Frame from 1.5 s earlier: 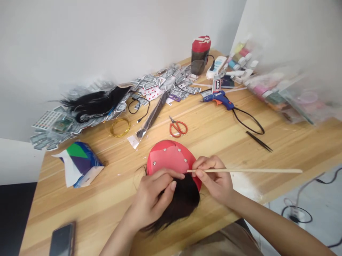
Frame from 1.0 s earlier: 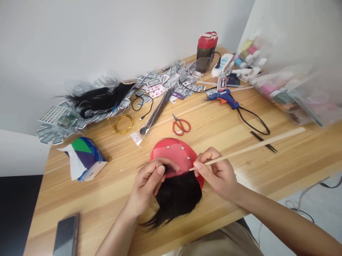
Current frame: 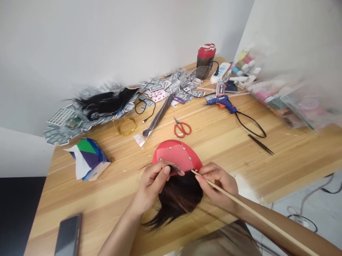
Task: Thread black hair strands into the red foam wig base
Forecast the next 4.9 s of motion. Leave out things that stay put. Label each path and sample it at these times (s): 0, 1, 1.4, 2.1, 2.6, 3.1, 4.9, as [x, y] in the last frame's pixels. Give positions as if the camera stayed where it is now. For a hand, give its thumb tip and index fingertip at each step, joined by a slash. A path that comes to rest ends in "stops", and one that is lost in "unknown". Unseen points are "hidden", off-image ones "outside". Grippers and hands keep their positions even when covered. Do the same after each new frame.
long wooden hook needle: [255, 213] [254, 209] [236, 220] [245, 215] [242, 209] [240, 202] [184, 206]
small bundle of black hair strands: [171, 170] [171, 168] [173, 170] [173, 170] [172, 169] [167, 165] [124, 170]
left hand: [170, 165]/[179, 173] [168, 165]/[174, 176] [171, 167]/[181, 174] [171, 167]/[182, 172] [170, 166]/[181, 170] [163, 161]/[164, 178] [107, 157]/[124, 164]
right hand: [199, 175]/[203, 183] [199, 173]/[203, 179] [197, 178]/[200, 187] [196, 177]/[203, 187] [196, 176]/[202, 183] [199, 163]/[201, 166] [150, 174]/[161, 177]

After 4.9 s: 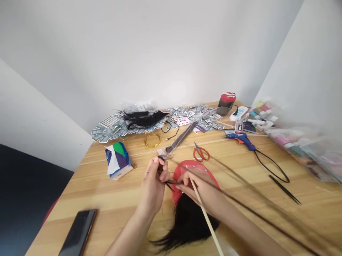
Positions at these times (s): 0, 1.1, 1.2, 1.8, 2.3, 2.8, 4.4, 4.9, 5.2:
long wooden hook needle: [207, 219] [200, 203] [197, 202] [214, 216] [285, 217] [245, 243] [276, 211] [275, 219] [275, 221]
small bundle of black hair strands: [162, 171] [177, 171] [176, 173] hidden hidden hidden hidden hidden hidden
left hand: [160, 156]/[164, 166] [173, 168]/[167, 158] [167, 167]/[163, 156] [186, 177]/[191, 178] [195, 185]/[198, 191] [213, 222]/[213, 233] [211, 205]/[210, 214] [212, 204]/[210, 212] [214, 203]/[211, 212]
right hand: [178, 182]/[188, 186] [186, 166]/[181, 167] [183, 168]/[179, 169] [188, 177]/[186, 180] [224, 163]/[217, 158] [215, 204]/[206, 194] [216, 190]/[224, 201] [216, 190]/[221, 206] [215, 190]/[221, 205]

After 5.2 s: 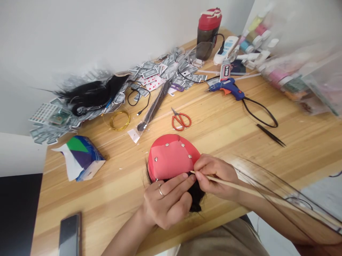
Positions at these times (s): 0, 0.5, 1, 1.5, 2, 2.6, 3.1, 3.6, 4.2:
long wooden hook needle: [266, 197] [267, 198] [268, 179] [270, 172] [270, 169] [249, 145] [245, 144] [242, 145] [235, 141]
small bundle of black hair strands: hidden hidden hidden hidden hidden hidden hidden [139, 183] [129, 170]
left hand: [189, 195]/[188, 200] [188, 194]/[187, 199] [188, 195]/[187, 199] [188, 196]/[187, 199] [186, 195]/[187, 199] [182, 197]/[191, 193] [182, 173]/[181, 182] [181, 176]/[184, 182] [167, 184]/[173, 190]
right hand: [193, 171]/[201, 185] [192, 171]/[200, 185] [196, 168]/[202, 178] [195, 167]/[203, 175] [195, 168]/[202, 173] [194, 164]/[199, 166] [196, 165]/[201, 168] [198, 167]/[200, 166] [196, 162]/[200, 164]

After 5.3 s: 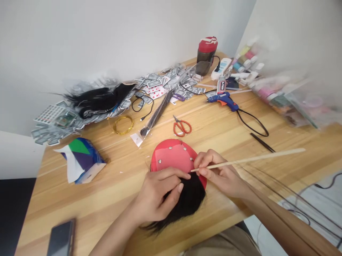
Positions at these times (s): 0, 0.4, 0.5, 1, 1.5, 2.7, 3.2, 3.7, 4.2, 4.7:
long wooden hook needle: [248, 160] [250, 162] [250, 163] [233, 148] [234, 151] [240, 156] [238, 155] [233, 149] [246, 154] [248, 156]
small bundle of black hair strands: hidden hidden hidden [161, 183] [163, 183] [172, 173] [173, 173] [173, 172] [164, 181] [164, 184]
left hand: [180, 184]/[182, 194] [180, 184]/[181, 195] [180, 184]/[182, 196] [177, 177]/[174, 193] [179, 175]/[179, 189] [173, 167]/[179, 179] [171, 168]/[174, 183] [173, 168]/[180, 179] [177, 173]/[184, 184] [178, 175]/[188, 181]
right hand: [200, 169]/[202, 172] [202, 167]/[204, 171] [203, 167]/[205, 170] [201, 162]/[205, 167] [202, 161]/[206, 167] [195, 166]/[199, 171] [196, 165]/[198, 171] [194, 162]/[202, 170] [198, 160]/[207, 175] [202, 159]/[210, 173]

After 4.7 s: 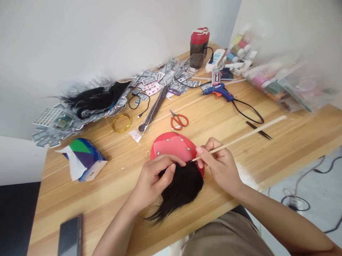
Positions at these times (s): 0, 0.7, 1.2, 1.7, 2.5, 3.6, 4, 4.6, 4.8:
long wooden hook needle: [239, 139] [239, 139] [240, 142] [242, 140] hidden [240, 185] [203, 214] [279, 238] [297, 192]
small bundle of black hair strands: [162, 173] [148, 174] [99, 164] hidden hidden hidden [128, 177] hidden hidden
left hand: [175, 163]/[185, 168] [159, 168]/[162, 179] [99, 162]/[103, 163] unknown
right hand: [196, 145]/[205, 159] [195, 144]/[204, 157] [196, 145]/[204, 157] [199, 143]/[205, 153] [237, 105]/[259, 133] [193, 151]/[184, 148] [175, 200]/[169, 200] [216, 189]/[208, 187] [216, 152]/[202, 146]

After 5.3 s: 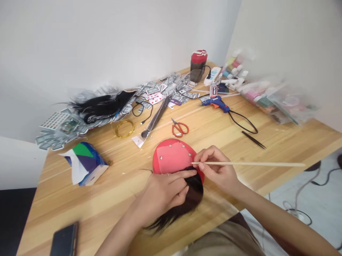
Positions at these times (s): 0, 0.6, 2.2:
long wooden hook needle: [248, 164] [258, 179] [214, 203]
left hand: [185, 186]/[187, 191] [184, 182]/[184, 193] [157, 217]/[164, 217]
right hand: [197, 162]/[202, 163] [198, 165]/[204, 169] [174, 170]/[171, 172]

